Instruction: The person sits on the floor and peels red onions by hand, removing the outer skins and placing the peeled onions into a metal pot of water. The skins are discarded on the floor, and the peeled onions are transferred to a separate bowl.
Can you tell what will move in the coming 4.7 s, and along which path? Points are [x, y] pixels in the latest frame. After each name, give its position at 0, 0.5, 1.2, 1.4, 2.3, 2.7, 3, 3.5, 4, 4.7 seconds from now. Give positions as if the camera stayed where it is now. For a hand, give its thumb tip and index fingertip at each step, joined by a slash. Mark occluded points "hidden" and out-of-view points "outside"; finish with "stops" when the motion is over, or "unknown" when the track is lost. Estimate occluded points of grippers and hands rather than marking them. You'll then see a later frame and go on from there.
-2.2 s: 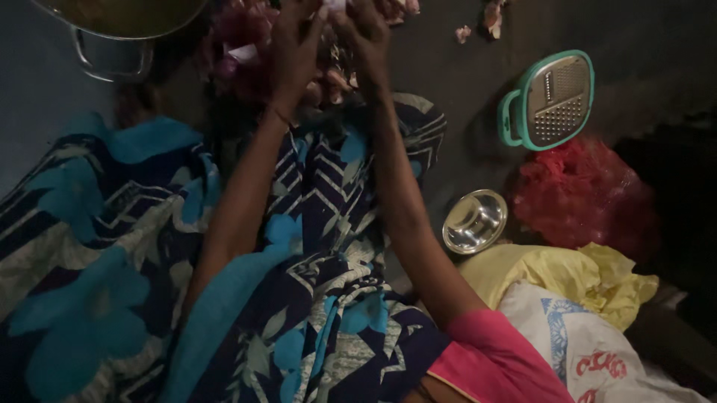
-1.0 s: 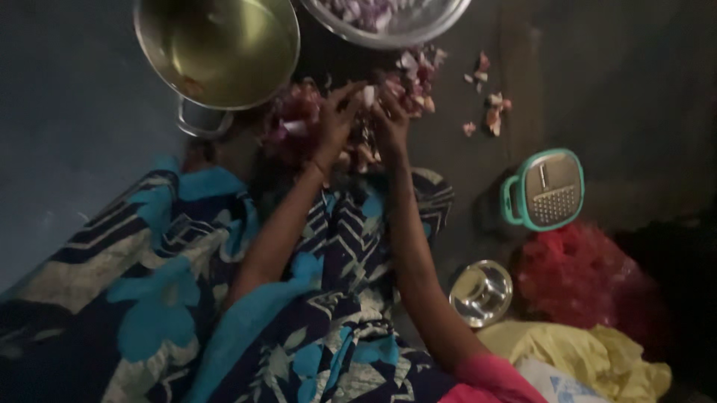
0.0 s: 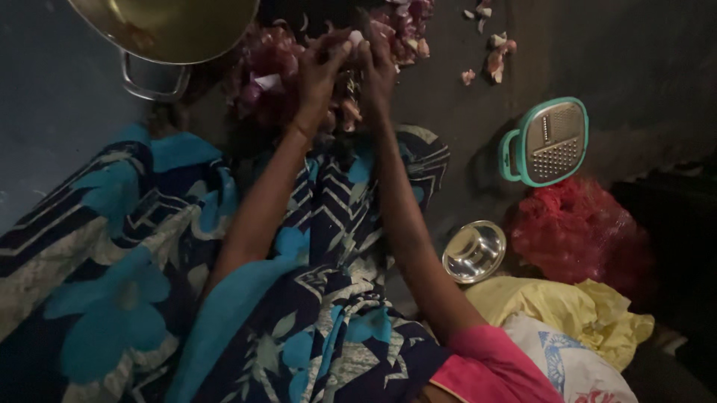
peeled pale onion, cut into pieces: [355, 39] [355, 35] [341, 33] [341, 32] [338, 39] [339, 39] [338, 39] [336, 39] [339, 35] [321, 33]
left hand: [345, 47]/[346, 32] [347, 47]/[347, 25] [333, 35]/[334, 25] [329, 33]/[331, 21] [328, 36]/[326, 25] [340, 42]/[336, 29] [332, 39]/[329, 32] [337, 50]/[335, 38] [341, 43]/[338, 33] [304, 26]/[317, 29]
right hand: [359, 48]/[365, 24] [357, 54]/[364, 29] [352, 39]/[353, 26] [352, 38]/[351, 23] [348, 36]/[345, 31] [355, 45]/[353, 31] [353, 38]/[351, 26] [356, 45]/[358, 26] [355, 42]/[357, 27] [396, 64]/[397, 50]

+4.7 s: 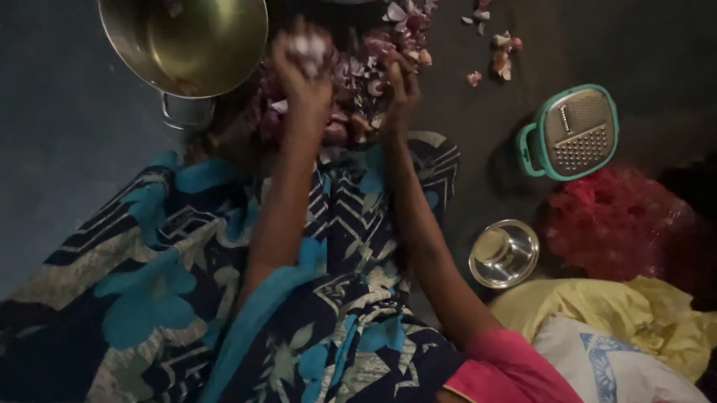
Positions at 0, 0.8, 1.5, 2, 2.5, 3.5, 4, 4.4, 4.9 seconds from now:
left hand: [291, 47]/[304, 47] [245, 182]/[250, 160] [231, 222]/[247, 177] [212, 236]/[223, 192] [249, 216]/[252, 175] unknown
right hand: [385, 69]/[385, 54] [406, 68]/[409, 57] [283, 94]/[275, 79] [205, 71]/[201, 67] [181, 41]/[156, 11] [222, 72]/[204, 69] [227, 99]/[219, 85] [248, 108]/[232, 93] [248, 111]/[244, 95]

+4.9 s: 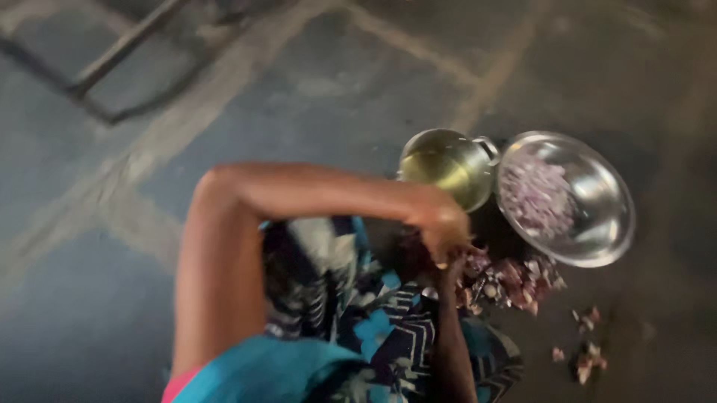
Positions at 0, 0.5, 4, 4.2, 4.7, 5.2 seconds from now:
left hand: [438, 265]/[456, 257] [478, 296]/[494, 304] [411, 298]/[417, 299] [407, 291]/[416, 294] [404, 291]/[409, 291] [428, 293]/[439, 295]
right hand: [429, 243]/[436, 235] [428, 246]/[434, 238] outside outside outside outside

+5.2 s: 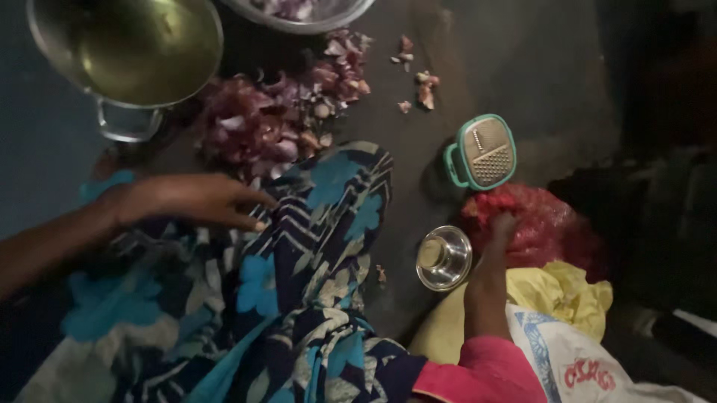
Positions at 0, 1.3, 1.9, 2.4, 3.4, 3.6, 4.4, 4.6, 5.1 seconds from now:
whole red onion: hidden [191, 75] hidden hidden hidden hidden [165, 74] [163, 52] [158, 63]
left hand: [259, 227]/[275, 204] [194, 118]/[187, 106] [161, 57]/[163, 41] [179, 89]/[178, 82] [170, 93]/[168, 90] [167, 87]/[168, 73] [164, 89]/[157, 90] [159, 83]/[155, 83] [145, 81]/[145, 83]
right hand: [509, 163]/[510, 165] [187, 92]/[180, 68] [208, 104]/[203, 98] [192, 96]/[192, 90] [177, 88]/[181, 84] [162, 85]/[160, 74] [158, 74]/[165, 66] [159, 77]/[159, 67] [165, 81]/[170, 78]

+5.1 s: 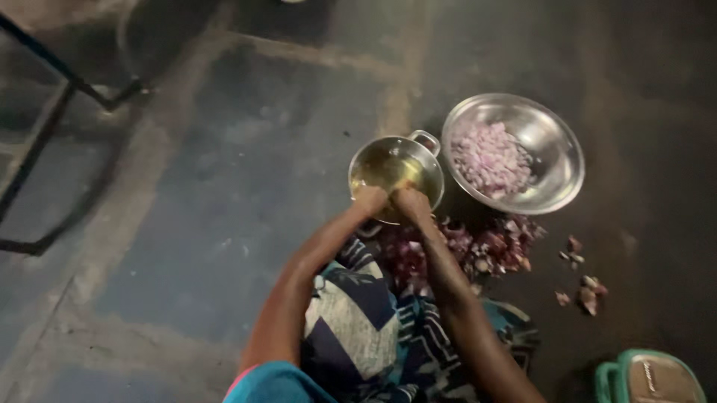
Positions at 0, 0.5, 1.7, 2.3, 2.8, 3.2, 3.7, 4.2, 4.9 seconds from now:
whole red onion: [399, 191] [407, 192] [400, 190] [403, 195] [415, 214] [430, 249] [435, 245] [432, 236] [424, 237]
two-handled steel pot: [395, 179] [395, 179] [395, 179] [395, 179] [395, 179] [416, 192] [396, 188] [401, 186] [394, 189]
left hand: [386, 197]/[383, 198] [384, 197]/[386, 186] [383, 198]/[381, 198] [384, 213]/[382, 204] [379, 237]/[387, 212] [386, 201]/[385, 202] [401, 217]/[390, 213] [408, 217]/[401, 215] [413, 233]/[411, 221]
right hand: [397, 202]/[399, 201] [390, 202]/[392, 197] [390, 196]/[396, 193] [396, 194]/[401, 189] [410, 229]/[419, 211] [426, 258]/[429, 242] [432, 241]/[427, 240] [428, 236]/[427, 229] [425, 249]/[438, 231]

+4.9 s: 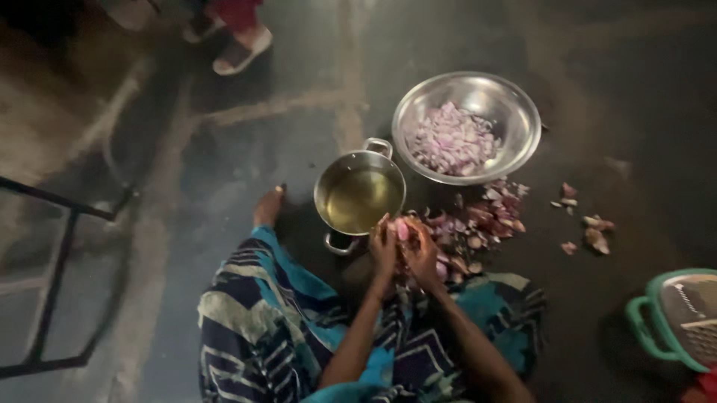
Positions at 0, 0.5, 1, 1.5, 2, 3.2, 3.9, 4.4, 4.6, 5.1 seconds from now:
whole red onion: [401, 229] [410, 237] [407, 229] [421, 229] [412, 235] [403, 232] [419, 230] [421, 236] [421, 241] [423, 242]
left hand: [394, 228]/[389, 217] [394, 236]/[393, 234] [400, 232]/[396, 233] [395, 239]/[394, 236] [405, 239]/[397, 228] [370, 231]/[369, 224] [376, 226]/[372, 214] [367, 213]/[375, 202] [367, 217]/[367, 215] [370, 223]/[370, 202]
right hand: [400, 242]/[409, 220] [405, 245]/[409, 225] [407, 243]/[413, 220] [424, 241]/[429, 218] [413, 241]/[417, 223] [418, 234]/[400, 229] [417, 234]/[413, 224] [429, 239]/[416, 235] [428, 241]/[414, 238] [421, 240]/[415, 232]

